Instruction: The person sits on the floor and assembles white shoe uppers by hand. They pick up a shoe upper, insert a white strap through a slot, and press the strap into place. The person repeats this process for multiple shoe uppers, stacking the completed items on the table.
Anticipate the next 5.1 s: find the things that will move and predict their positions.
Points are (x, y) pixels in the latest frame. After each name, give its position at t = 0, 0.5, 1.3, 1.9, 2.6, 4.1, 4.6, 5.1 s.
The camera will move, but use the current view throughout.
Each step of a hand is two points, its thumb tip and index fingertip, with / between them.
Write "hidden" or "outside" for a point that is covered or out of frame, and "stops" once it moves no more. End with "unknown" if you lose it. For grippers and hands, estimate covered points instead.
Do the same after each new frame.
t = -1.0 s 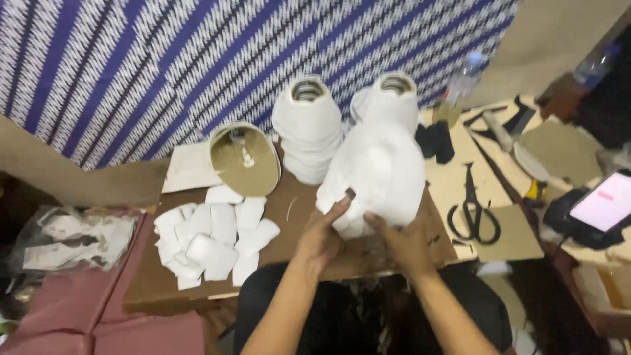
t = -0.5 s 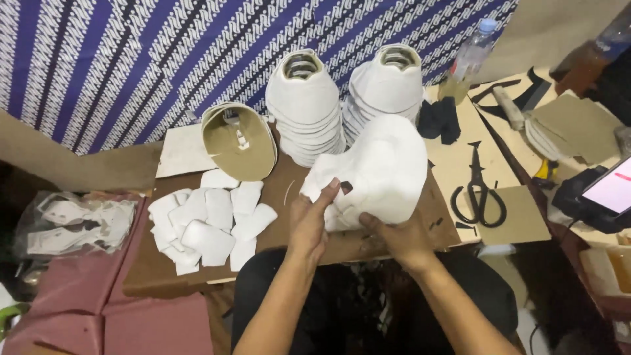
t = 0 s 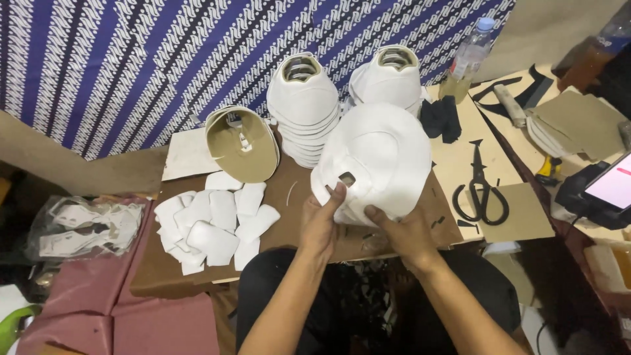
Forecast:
white shoe upper with tan lining: (374, 164) (376, 165) (370, 190) (376, 224) (394, 243) (364, 190) outside (380, 76)
left hand: (353, 177)/(352, 182) (372, 194)/(355, 185) (348, 192)/(341, 191) (368, 210)/(358, 208) (371, 262)/(375, 236) (336, 185)/(358, 181) (310, 190)/(328, 183) (298, 176)/(303, 173)
right hand: (355, 205)/(369, 189) (359, 205)/(371, 189) (398, 215)/(396, 194) (365, 228)/(373, 207) (412, 184)/(378, 208) (361, 231)/(378, 213) (401, 25)/(424, 18) (375, 78)/(388, 55)

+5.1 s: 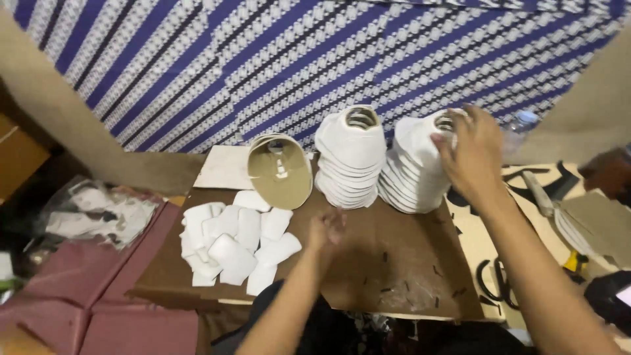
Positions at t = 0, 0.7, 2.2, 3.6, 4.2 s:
white shoe upper with tan lining: (279, 173) (278, 167) (405, 250) (402, 246) (403, 238)
left hand: (326, 211)/(331, 209) (290, 158)/(286, 152) (393, 228)/(394, 209) (421, 249)/(397, 204) (412, 244)/(396, 206)
right hand: (432, 140)/(447, 123) (400, 347)/(397, 321) (434, 227)/(417, 235) (418, 245)/(421, 230) (409, 254)/(408, 243)

